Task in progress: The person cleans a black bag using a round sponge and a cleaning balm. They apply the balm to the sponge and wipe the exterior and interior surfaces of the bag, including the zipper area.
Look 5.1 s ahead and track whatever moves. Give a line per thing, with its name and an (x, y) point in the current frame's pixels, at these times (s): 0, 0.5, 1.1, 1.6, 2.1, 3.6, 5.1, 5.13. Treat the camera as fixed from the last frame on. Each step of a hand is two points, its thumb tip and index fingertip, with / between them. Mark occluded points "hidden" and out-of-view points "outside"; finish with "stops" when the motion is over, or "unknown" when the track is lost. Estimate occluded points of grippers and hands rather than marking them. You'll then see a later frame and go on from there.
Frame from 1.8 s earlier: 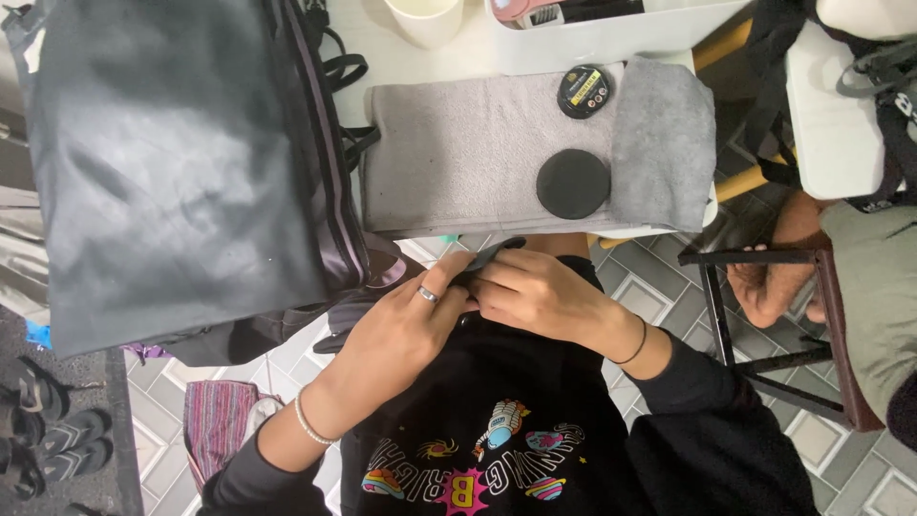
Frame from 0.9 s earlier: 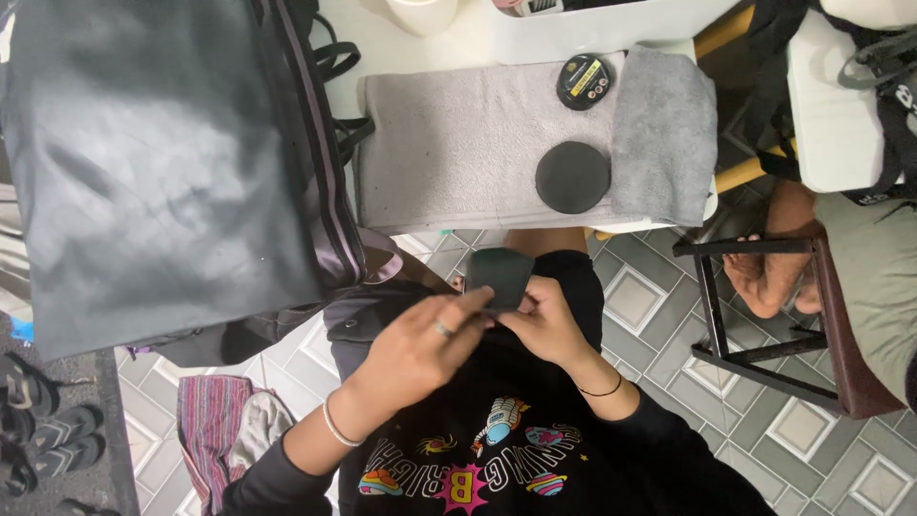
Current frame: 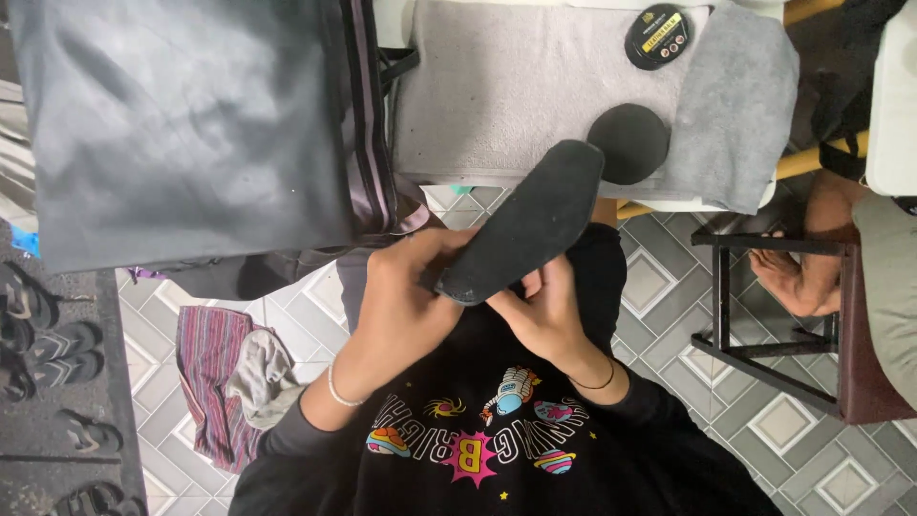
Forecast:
small black leather flap bag: (519, 229) (549, 235) (542, 203) (533, 168) (508, 159) (554, 207) (510, 142) (509, 141)
left hand: (476, 263)/(479, 240) (496, 308)/(499, 278) (475, 275)/(475, 241) (497, 271)/(456, 223) (453, 201)/(449, 155) (525, 240)/(417, 167) (454, 102)/(410, 81) (455, 104)/(411, 84)
right hand: (493, 262)/(503, 227) (509, 298)/(511, 294) (525, 262)/(539, 271) (531, 243)/(544, 256) (503, 235)/(506, 197) (616, 219)/(621, 217) (553, 76)/(562, 24) (566, 81)/(581, 37)

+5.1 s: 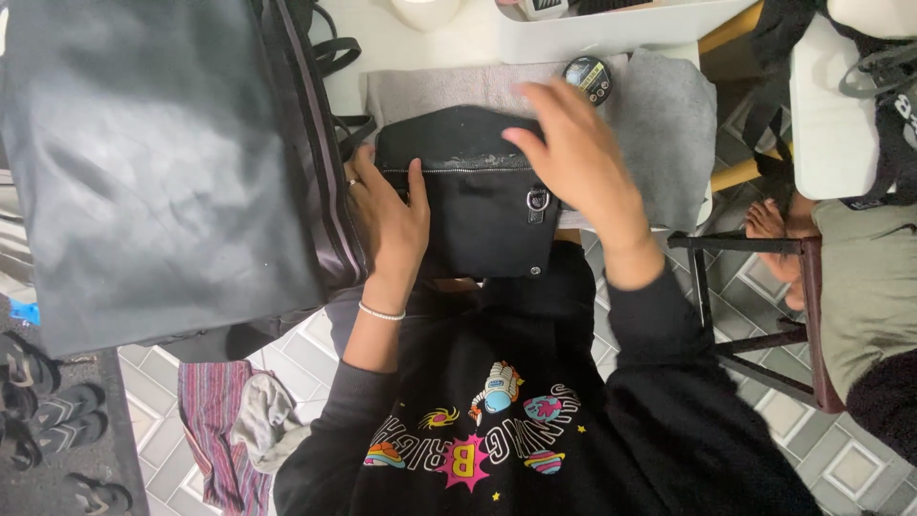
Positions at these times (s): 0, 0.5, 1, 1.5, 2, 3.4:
small black leather flap bag: (466, 191) (465, 191) (469, 191) (471, 187) (480, 183) (487, 182)
round black sponge: hidden (582, 171) (605, 155) (625, 153) stops
left hand: (412, 164)/(372, 151) (412, 162)/(360, 140) (416, 166)/(376, 142) (420, 175)/(376, 156) (433, 160)/(396, 140) (433, 157)/(395, 135)
right hand: (507, 136)/(516, 98) (573, 188)/(595, 145) (609, 153)/(630, 128) (531, 166)/(564, 132) (535, 160)/(551, 147) (609, 159)/(656, 110)

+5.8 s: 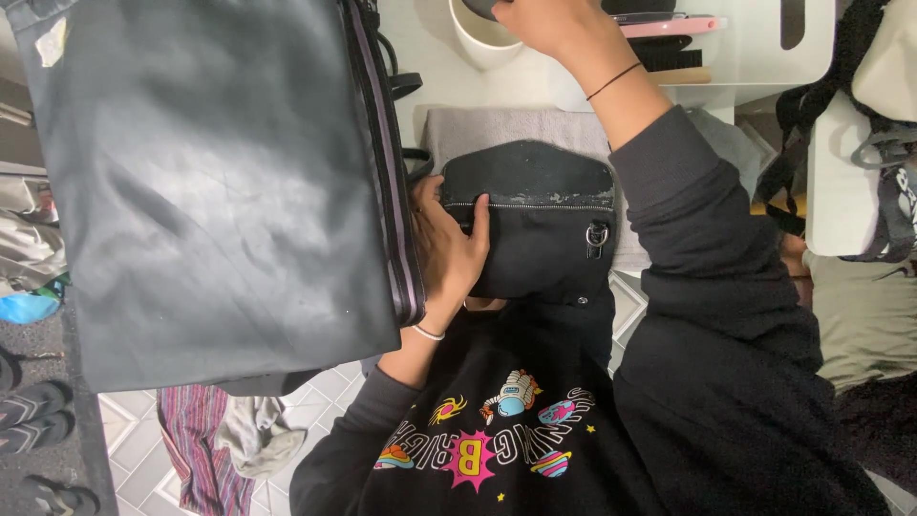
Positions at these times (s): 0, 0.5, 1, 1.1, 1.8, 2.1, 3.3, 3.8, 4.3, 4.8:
round black sponge: hidden hidden (498, 69) (511, 142) (501, 165) (505, 161) (560, 194) (572, 202) (524, 170) (553, 163)
left hand: (483, 196)/(438, 176) (485, 196)/(446, 188) (480, 198)/(444, 195) (480, 199)/(444, 192) (485, 199)/(442, 180) (484, 199)/(444, 183) (482, 197)/(445, 181) (483, 197)/(449, 182) (485, 197)/(448, 164) (485, 197)/(452, 164)

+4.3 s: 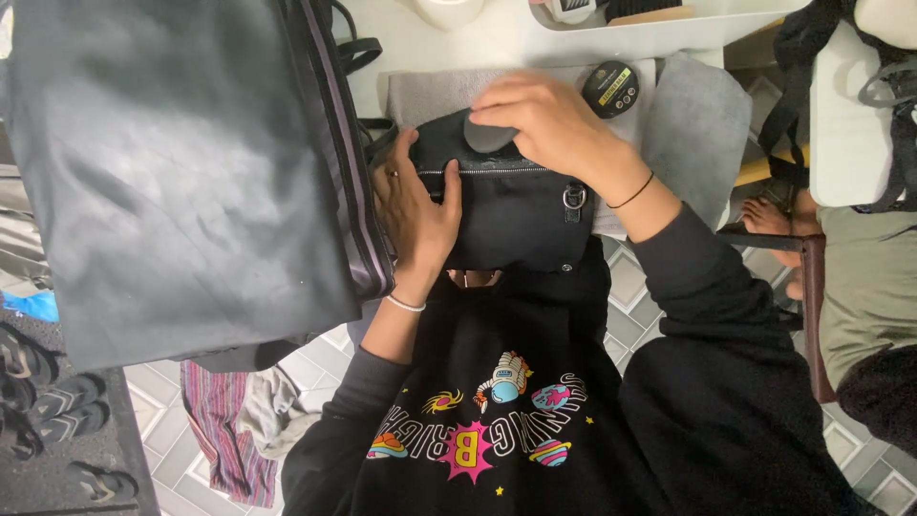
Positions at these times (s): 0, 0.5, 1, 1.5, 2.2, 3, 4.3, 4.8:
round black sponge: (490, 132) (518, 122) (581, 138) (560, 146) (563, 100) (531, 142) (472, 115) (438, 159)
left hand: (451, 164)/(411, 132) (452, 163)/(416, 132) (452, 162)/(416, 133) (452, 163)/(417, 134) (452, 163)/(418, 133) (453, 163)/(418, 134) (448, 162)/(411, 176) (447, 161)/(409, 172)
right hand: (520, 112)/(475, 121) (559, 110)/(505, 106) (619, 126)/(566, 125) (608, 142)/(590, 156) (581, 109)/(579, 114) (550, 135)/(510, 137) (493, 123)/(476, 101) (455, 161)/(427, 152)

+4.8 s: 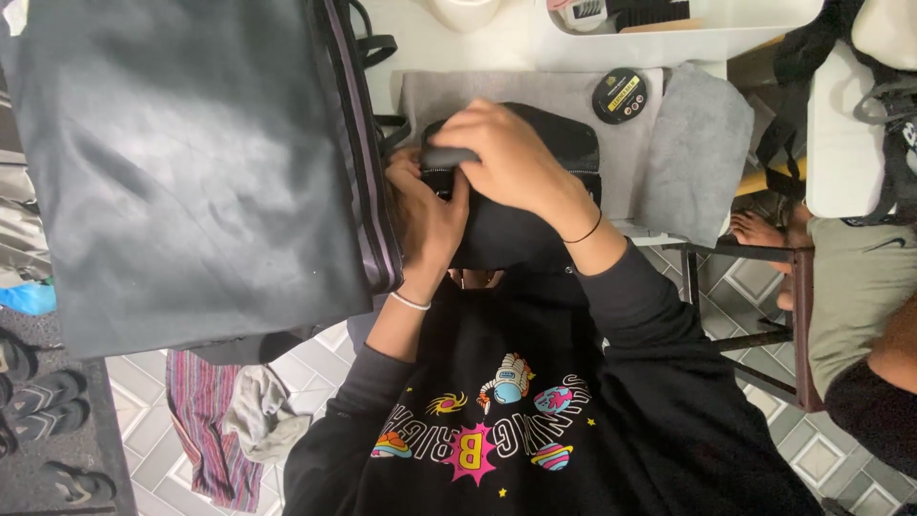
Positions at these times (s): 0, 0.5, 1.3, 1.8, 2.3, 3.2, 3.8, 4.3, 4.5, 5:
round black sponge: (450, 156) (456, 149) (481, 93) (465, 18) outside (499, 79) (530, 161) (509, 169) (494, 149) (547, 172)
left hand: (459, 159)/(421, 167) (463, 160)/(420, 177) (469, 164)/(420, 162) (467, 175)/(419, 155) (468, 172)/(418, 156) (467, 175)/(421, 170) stops
right hand: (467, 159)/(439, 149) (488, 146)/(434, 139) (474, 106)/(455, 78) unknown

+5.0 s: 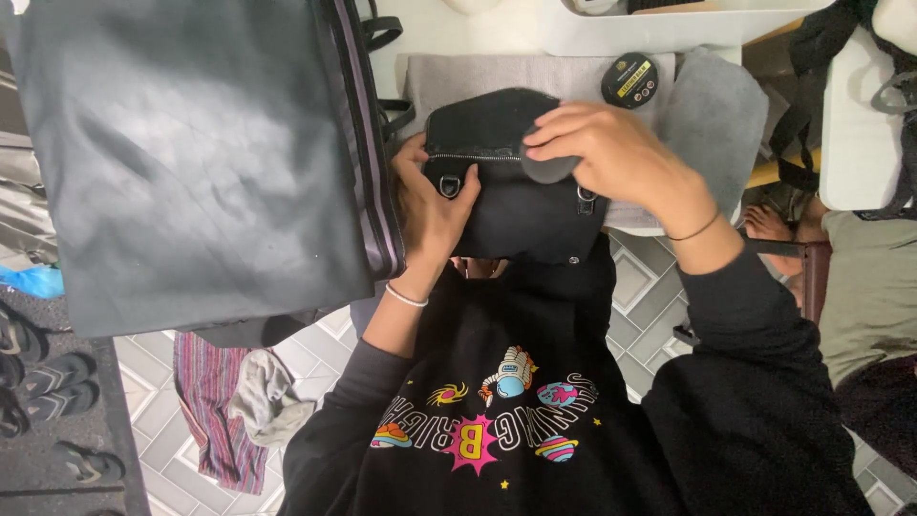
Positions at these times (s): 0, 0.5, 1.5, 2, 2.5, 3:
round black sponge: (550, 162) (533, 161) (602, 149) (584, 149) (613, 142) (606, 133)
right hand: (582, 150)/(538, 156) (561, 142)/(513, 152) (611, 149)/(590, 143) (585, 154)/(566, 142) (608, 154)/(599, 127) (598, 149)/(592, 127)

